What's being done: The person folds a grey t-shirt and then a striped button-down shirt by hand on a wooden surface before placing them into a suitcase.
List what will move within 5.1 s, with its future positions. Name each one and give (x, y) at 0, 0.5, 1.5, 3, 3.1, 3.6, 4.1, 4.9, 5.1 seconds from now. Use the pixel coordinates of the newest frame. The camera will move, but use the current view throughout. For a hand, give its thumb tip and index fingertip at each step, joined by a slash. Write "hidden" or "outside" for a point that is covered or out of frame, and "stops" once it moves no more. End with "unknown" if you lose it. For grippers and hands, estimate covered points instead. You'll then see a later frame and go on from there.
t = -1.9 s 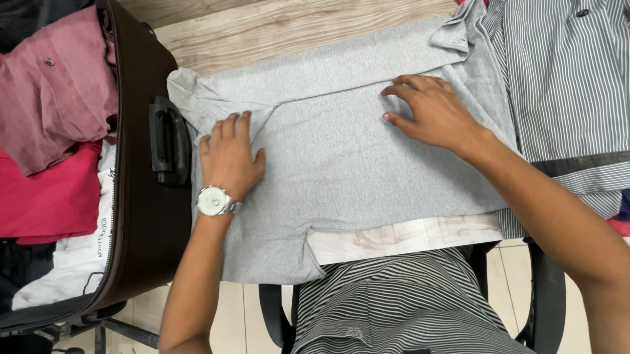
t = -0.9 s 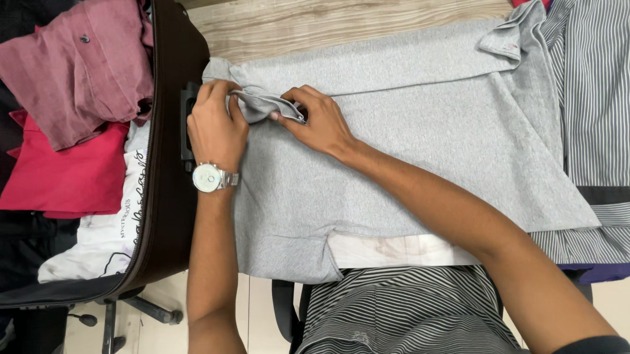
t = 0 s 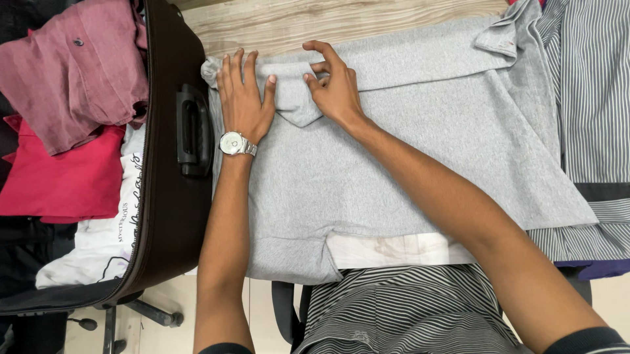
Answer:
grey t-shirt: (389, 128) (393, 130) (377, 142) (372, 144) (372, 140) (376, 132) (373, 128) (381, 124) (379, 124)
left hand: (273, 77)/(255, 53) (297, 96)/(274, 65) (338, 113)/(323, 72) (288, 226)/(305, 210) (284, 216)/(303, 203) (297, 215)/(296, 193) (306, 203)/(301, 179) (350, 186)/(355, 177) (326, 192)/(342, 181)
right hand: (308, 77)/(307, 48) (315, 89)/(307, 79) (393, 95)/(404, 54) (516, 193)/(509, 178) (552, 198)/(537, 180) (603, 155)/(585, 147) (588, 135)/(589, 135) (477, 175)/(485, 158) (514, 177)/(523, 164)

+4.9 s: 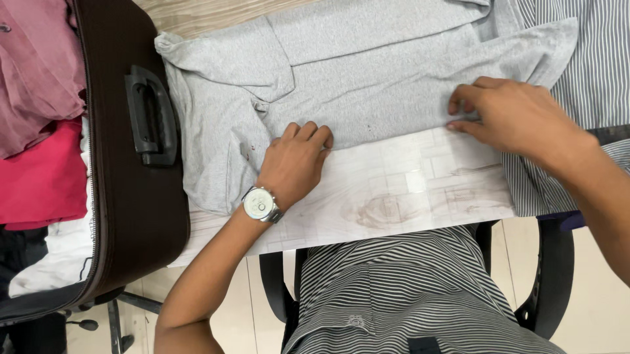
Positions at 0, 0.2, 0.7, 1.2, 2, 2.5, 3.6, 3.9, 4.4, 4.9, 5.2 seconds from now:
grey t-shirt: (349, 84) (347, 85) (346, 83) (349, 83) (349, 83) (358, 81) (352, 81) (354, 85) (361, 79) stops
left hand: (322, 155)/(326, 145) (298, 164)/(312, 151) (239, 176)/(237, 156) (234, 184)/(214, 130) (201, 164)/(216, 161) (202, 165)/(217, 166) (210, 177)/(214, 163) (270, 143)/(268, 122) (293, 141)/(283, 95) (324, 129)/(316, 80) (366, 116)/(366, 73)
right hand: (453, 128)/(460, 109) (490, 125)/(499, 111) (279, 168)/(286, 158) (261, 101)/(255, 99) (284, 135)/(276, 104) (281, 106)/(277, 99) (297, 135)/(288, 116) (301, 149)/(275, 93) (301, 138)/(291, 95) (413, 91)/(419, 42) (424, 73)/(434, 30)

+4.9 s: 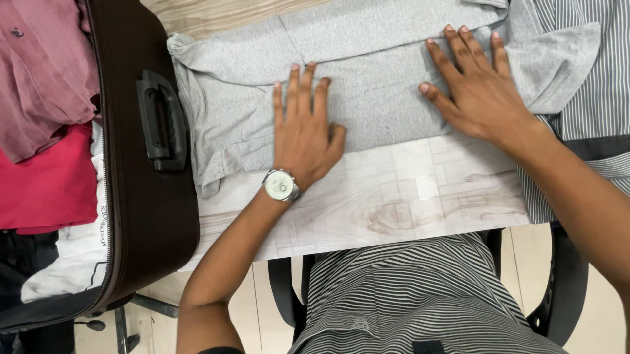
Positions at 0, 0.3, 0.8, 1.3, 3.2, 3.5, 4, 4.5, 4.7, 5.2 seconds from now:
grey t-shirt: (369, 84) (369, 84) (381, 77) (384, 69) (373, 56) (325, 79) (334, 77) stops
left hand: (335, 127)/(328, 79) (376, 114)/(376, 73) outside outside (256, 16)/outside (199, 53)/(225, 42) (346, 87)/(325, 45) (347, 85)/(328, 41) (338, 83)/(315, 41) (315, 76)/(294, 48)
right hand: (423, 89)/(428, 42) (433, 72)/(442, 31) (548, 47)/(592, 29) (501, 69)/(549, 16) (345, 128)/(346, 87) (255, 183)/(246, 131) (352, 72)/(358, 30) (353, 94)/(355, 46) (361, 92)/(366, 34) (357, 111)/(354, 56)

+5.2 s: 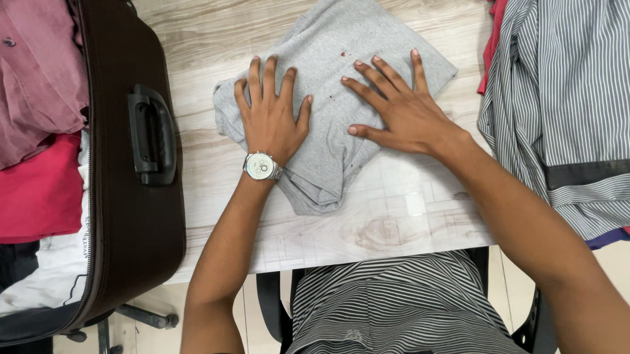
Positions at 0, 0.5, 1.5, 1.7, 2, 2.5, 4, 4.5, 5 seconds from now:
grey t-shirt: (333, 98) (355, 87) (359, 90) (359, 90) (359, 90) (360, 95) (361, 36) (347, 82) (350, 89)
left hand: (309, 95)/(289, 68) (282, 98)/(266, 103) (337, 114)/(322, 75) (328, 112)/(309, 73) (332, 114)/(319, 80) (311, 106)/(302, 79) (276, 75)/(259, 63) (315, 104)/(300, 94) (283, 68)/(274, 69)
right hand: (350, 131)/(348, 77) (401, 63)/(426, 29) (370, 98)/(377, 51) (381, 84)/(388, 42) (390, 75)/(398, 38) (411, 69)/(433, 27) (443, 23)/(452, 5) (412, 48)/(418, 32) (396, 41)/(403, 24)

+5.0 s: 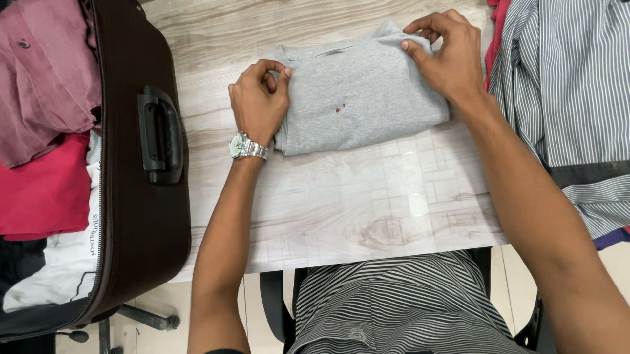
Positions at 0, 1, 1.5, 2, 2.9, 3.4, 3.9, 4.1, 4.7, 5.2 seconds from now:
grey t-shirt: (356, 93) (357, 90) (346, 88) (351, 77) (346, 77) (349, 85) (346, 95) (350, 109) (36, 214) (15, 245)
left hand: (291, 71)/(283, 72) (272, 53)/(264, 55) (310, 64)/(311, 51) (329, 80)/(310, 47) (292, 88)/(250, 74) (287, 80)/(255, 52) (296, 102)/(296, 73) (286, 142)/(299, 89) outside outside
right hand: (402, 47)/(410, 31) (418, 28)/(425, 16) (373, 58)/(374, 31) (387, 53)/(386, 23) (407, 46)/(423, 15) (403, 54)/(424, 41) (394, 73)/(404, 22) (395, 104)/(389, 31) (183, 155)/(163, 79) outside

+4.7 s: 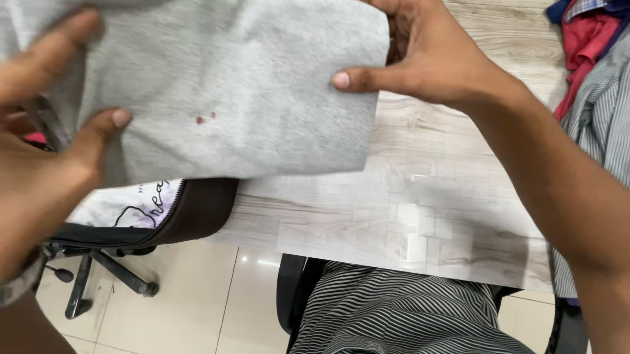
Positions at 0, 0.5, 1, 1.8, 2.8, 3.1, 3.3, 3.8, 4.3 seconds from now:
grey t-shirt: (222, 88) (127, 128) (155, 145) (157, 143) (215, 75) stops
striped button-down shirt: (602, 133) (602, 133) (602, 133) (602, 133) (602, 133) outside outside outside outside
left hand: (135, 128)/(102, 44) (95, 233)/(54, 193) (151, 167)/(151, 101) (197, 125)/(182, 73) (406, 167)/(415, 145) (515, 149)/(523, 134) (568, 127)/(582, 108) (480, 18)/(489, 25) (486, 115)/(488, 107)
right hand: (337, 88)/(335, 22) (137, 40)/(117, 19) (151, 86)/(121, 72) (221, 96)/(193, 65) (536, 35)/(579, 2) unknown

